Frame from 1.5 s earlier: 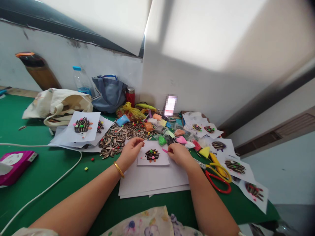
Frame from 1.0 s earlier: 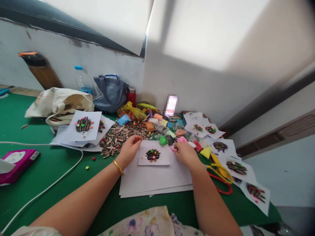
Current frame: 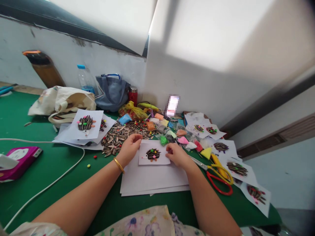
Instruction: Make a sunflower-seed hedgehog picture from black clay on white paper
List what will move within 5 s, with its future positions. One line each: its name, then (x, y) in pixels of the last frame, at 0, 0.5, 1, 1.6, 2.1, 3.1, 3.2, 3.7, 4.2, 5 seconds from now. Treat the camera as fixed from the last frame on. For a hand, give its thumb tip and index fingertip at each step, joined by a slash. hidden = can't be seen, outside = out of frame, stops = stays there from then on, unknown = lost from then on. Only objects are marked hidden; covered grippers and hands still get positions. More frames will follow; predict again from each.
pink clay sculpting tool: hidden hidden (176, 152) (166, 152) (158, 164) (157, 167) (157, 167) stops
left hand: (142, 140)/(142, 137) (145, 149)/(145, 145) (141, 151)/(145, 151) (140, 154)/(141, 156) stops
right hand: (168, 155)/(167, 152) (167, 155)/(165, 153) (180, 150)/(181, 150) (169, 156)/(167, 154) (161, 164)/(159, 165) (159, 166)/(156, 166) (158, 166)/(156, 166) (159, 167)/(157, 167) stops

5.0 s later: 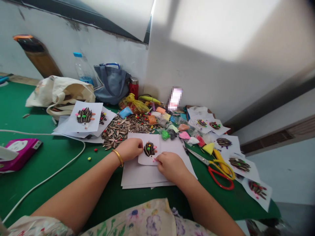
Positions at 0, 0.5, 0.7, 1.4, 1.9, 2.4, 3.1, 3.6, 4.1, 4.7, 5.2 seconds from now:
white card with seed hedgehog: (150, 149) (150, 150) (150, 150) (150, 149) (150, 149) (149, 148) (149, 156) (132, 122) (79, 105) (78, 108) (71, 116)
pink clay sculpting tool: (156, 160) (157, 160) (157, 160) (156, 159) (174, 146) (173, 145) hidden hidden hidden (178, 159) (178, 159)
left hand: (141, 149)/(141, 151) (141, 149)/(141, 151) (141, 149)/(141, 151) (141, 149)/(141, 151) (141, 149)/(141, 151) (138, 145)/(141, 142) (142, 143)/(142, 138) (121, 122)/(131, 123) unknown
right hand: (160, 161)/(159, 163) (161, 161)/(157, 161) (160, 161)/(157, 161) (160, 161)/(157, 161) (177, 147)/(173, 145) (174, 142)/(170, 139) (163, 147)/(161, 147) (150, 121)/(150, 120) (100, 109)/(101, 108) (102, 116)/(101, 109) (127, 119)/(125, 113)

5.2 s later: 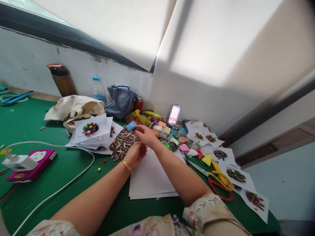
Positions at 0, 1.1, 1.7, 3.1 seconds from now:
white paper sheet: (153, 172) (153, 172) (161, 164) (175, 218)
white paper sheet: hidden hidden (154, 170) (142, 184)
left hand: (145, 143)/(145, 144) (151, 147)/(151, 146) (141, 136)/(143, 138) (158, 158)/(159, 152)
right hand: (135, 132)/(133, 127) (162, 194)/(159, 188) (172, 174)/(175, 177) (207, 202)/(204, 204)

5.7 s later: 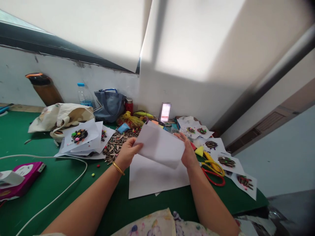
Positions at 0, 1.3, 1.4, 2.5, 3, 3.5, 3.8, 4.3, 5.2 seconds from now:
white paper sheet: (159, 145) (160, 157) (160, 157) (160, 157) (160, 158) (159, 149) (158, 150) (154, 153) (150, 156)
left hand: (143, 144)/(140, 144) (145, 145)/(141, 148) (145, 145)/(141, 148) (144, 144)/(140, 149) (144, 144)/(141, 149) (145, 145)/(149, 141) (152, 153)/(150, 150) (148, 149)/(148, 147) (136, 139)/(134, 140)
right hand: (187, 139)/(179, 134) (170, 152)/(169, 155) (169, 151)/(169, 154) (170, 150)/(171, 155) (170, 150)/(172, 155) (171, 145)/(170, 148) (168, 148)/(166, 149) (165, 151)/(163, 153) (161, 154)/(159, 156)

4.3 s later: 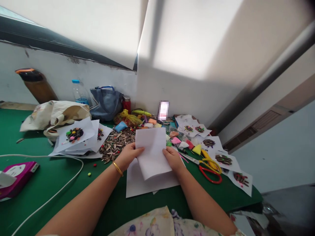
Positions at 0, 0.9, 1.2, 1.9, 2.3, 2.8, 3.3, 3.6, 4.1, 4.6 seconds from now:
white paper sheet: (152, 152) (148, 155) (148, 156) (154, 146) (158, 142) (163, 138) (154, 150) (152, 166) (155, 167) (159, 158)
left hand: (146, 148)/(145, 145) (134, 137)/(131, 138) (130, 134)/(130, 136) (146, 145)/(144, 150) (146, 147)/(143, 152) (146, 147)/(145, 152) (143, 145)/(144, 148) (149, 153)/(150, 157) (149, 154)/(152, 155) (151, 154)/(153, 150)
right hand: (163, 150)/(161, 151) (159, 153)/(156, 155) (159, 153)/(157, 155) (166, 148)/(164, 150) (169, 146)/(167, 150) (172, 146)/(175, 153) (174, 146)/(177, 137) (158, 150)/(156, 151) (165, 151)/(165, 155) (174, 153)/(172, 157)

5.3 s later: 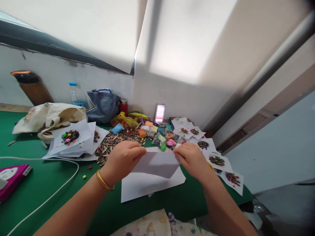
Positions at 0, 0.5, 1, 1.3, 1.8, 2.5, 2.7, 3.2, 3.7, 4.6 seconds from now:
white paper sheet: (157, 162) (158, 160) (161, 153) (148, 144) (141, 142) (134, 138) (134, 138) (135, 138) (139, 140) (141, 139)
red and yellow scissors: (194, 163) (194, 163) (194, 163) (194, 163) (201, 166) (170, 178) (170, 178) (170, 178) (170, 173) (171, 172)
left hand: (143, 152)/(146, 153) (148, 154)/(151, 156) (155, 153)/(155, 150) (145, 148)/(144, 145) (139, 147)/(139, 143) (133, 143)/(135, 140) (133, 144)/(135, 140) (135, 144)/(135, 140) (137, 144)/(136, 142) (138, 145)/(138, 142)
right hand: (176, 153)/(173, 155) (169, 163)/(165, 161) (177, 153)/(171, 149) (202, 171)/(195, 160) (210, 173)/(201, 159) (176, 183)/(162, 180) (177, 184)/(162, 180) (176, 182)/(161, 180) (178, 175)/(162, 177) (179, 173)/(164, 177)

